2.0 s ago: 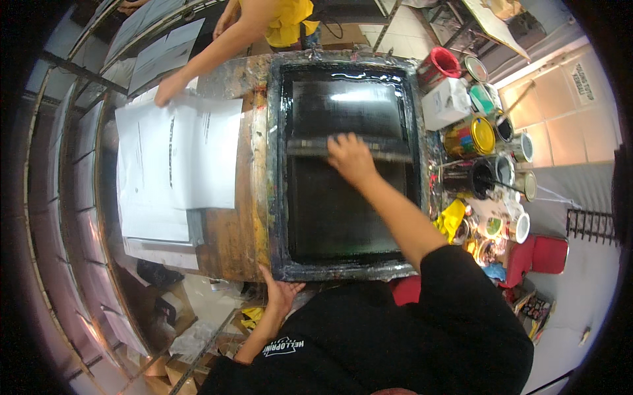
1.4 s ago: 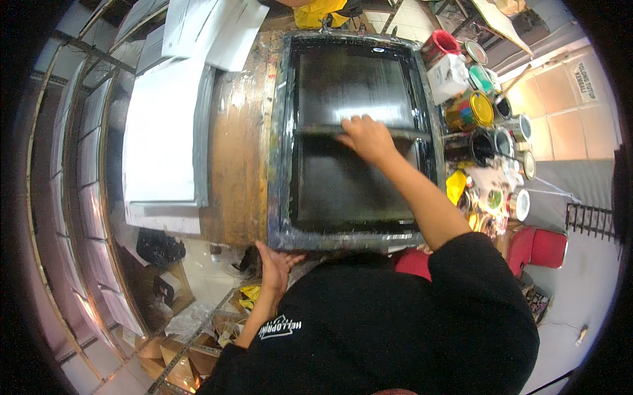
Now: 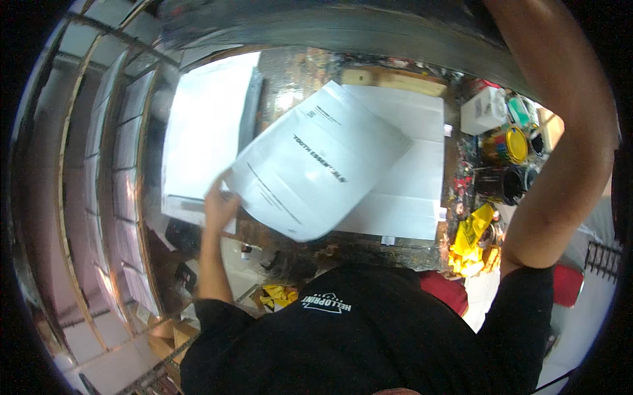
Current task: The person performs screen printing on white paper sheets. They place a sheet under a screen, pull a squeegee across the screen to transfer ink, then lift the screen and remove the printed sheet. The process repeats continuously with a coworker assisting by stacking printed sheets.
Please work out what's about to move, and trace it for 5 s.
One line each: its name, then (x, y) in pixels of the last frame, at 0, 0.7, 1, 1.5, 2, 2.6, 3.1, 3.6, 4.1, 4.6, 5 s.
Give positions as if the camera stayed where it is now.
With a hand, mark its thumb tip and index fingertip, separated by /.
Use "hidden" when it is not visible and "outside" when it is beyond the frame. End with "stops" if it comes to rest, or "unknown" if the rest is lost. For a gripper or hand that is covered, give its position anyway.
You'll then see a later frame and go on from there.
ink-stained squeegee: hidden (399, 234) (390, 228) (398, 76) (400, 232) hidden hidden hidden (397, 242) (397, 136) (401, 81)
screen printing frame: (386, 125) (383, 175) (388, 153) (386, 160) (392, 174) (505, 176) (455, 133) (392, 95) (397, 175) (391, 159) (391, 161)
white paper sheet: (318, 161) (237, 129) (237, 129) (237, 129) hidden hidden hidden hidden hidden hidden hidden
white paper sheet: (405, 173) (405, 173) (405, 173) (405, 173) (405, 173) (405, 173) (399, 157) (238, 144) (245, 94) stops
left hand: (236, 194)/(229, 169) (288, 243)/(332, 231) (308, 229)/(333, 231) (294, 248)/(320, 246) (283, 249)/(322, 240) (373, 249)/(354, 214) (382, 206)/(373, 186) (161, 171)/(158, 151) (289, 243)/(329, 239) (299, 238)/(322, 242) (291, 251)/(311, 250)

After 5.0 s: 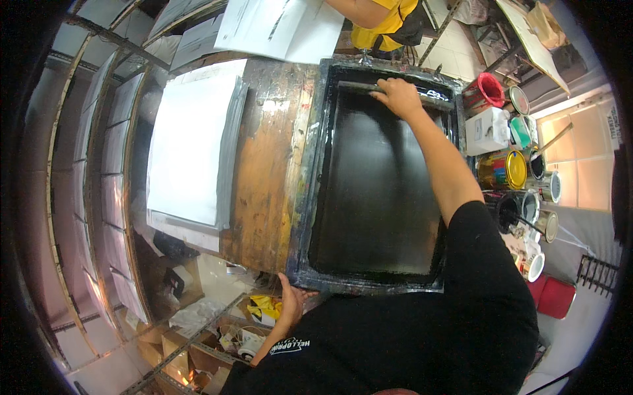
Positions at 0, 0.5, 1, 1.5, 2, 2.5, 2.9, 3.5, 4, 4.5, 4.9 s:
ink-stained squeegee: (396, 95) (385, 279) (490, 204) hidden (545, 169) (378, 267) (385, 159) (387, 153) (419, 266) (523, 66) (520, 11)
screen printing frame: (382, 180) (392, 207) (424, 219) outside (433, 192) (387, 186) (381, 178) (381, 182) (399, 237) (433, 116) (430, 72)
white paper sheet: (359, 260) (359, 260) (359, 260) (385, 188) (215, 145) (219, 152) (219, 152) (219, 152) hidden hidden hidden
white paper sheet: hidden hidden hidden (362, 291) (362, 291) (362, 291) (362, 291) (362, 291) (362, 291) (362, 291) (333, 195)
left hand: (276, 273)/(297, 269) (258, 282)/(312, 269) (360, 267)/(337, 232) (325, 237)/(316, 210) (161, 151)/(143, 138) (280, 252)/(313, 253) (280, 259)/(303, 260) (271, 273)/(296, 263) (246, 294)/(300, 256) (361, 271)/(334, 234) (267, 222)/(251, 196)
right hand: (371, 94)/(382, 87) (360, 286)/(377, 268) (436, 207)/(478, 168) unknown

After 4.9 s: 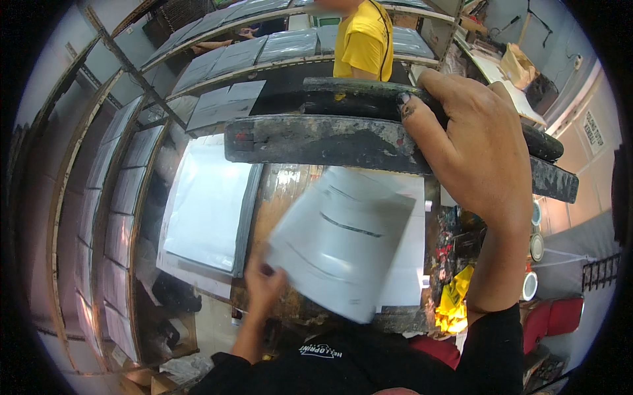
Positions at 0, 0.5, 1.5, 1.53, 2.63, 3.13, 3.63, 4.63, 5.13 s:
ink-stained squeegee: (435, 104) (448, 207) (387, 171) (387, 168) (436, 187) (449, 188) (464, 189) (381, 231) (395, 164)
screen printing frame: (396, 143) (413, 225) (377, 237) (378, 238) (394, 213) (400, 130) (395, 197) (378, 238) (380, 237)
white paper sheet: (341, 239) (248, 121) (248, 121) (248, 121) hidden hidden hidden hidden hidden
white paper sheet: (405, 262) (405, 262) (405, 262) (405, 262) (405, 262) (390, 233) (243, 205) (244, 162) (244, 162)
left hand: (281, 267)/(269, 244) (274, 234)/(267, 202) (288, 314)/(308, 317) (288, 315)/(307, 318) (358, 316)/(339, 285) (340, 276)/(331, 252) (166, 218)/(154, 203) (288, 307)/(305, 315) (282, 313)/(308, 317)
right hand: (415, 109)/(440, 106) (418, 203)/(442, 154) (367, 173)/(377, 169) (367, 172)/(376, 167) (404, 195)/(428, 177) (408, 99)/(441, 120) (391, 154)/(428, 163) (367, 240)/(368, 222) (382, 165)/(388, 160)

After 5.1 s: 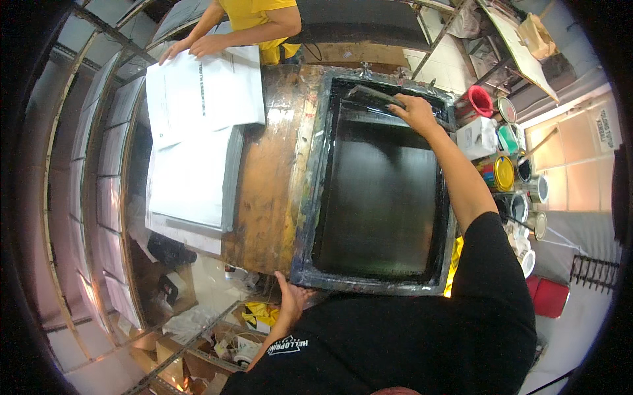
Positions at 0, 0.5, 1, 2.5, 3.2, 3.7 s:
ink-stained squeegee: (403, 108) (384, 271) (461, 203) (466, 204) (382, 259) (373, 264)
screen printing frame: (381, 186) (386, 212) (400, 216) (435, 229) (413, 204) (404, 201)
left hand: (276, 269)/(303, 269) (263, 267)/(310, 261) (353, 276)/(338, 240) (172, 177)/(127, 157) (327, 272)/(336, 259) (326, 274)/(329, 262)
right hand: (388, 108)/(394, 102) (369, 272)/(382, 260) (437, 200)/(461, 162) (392, 204)/(432, 180) (492, 288)/(500, 281) (485, 282)/(488, 276)

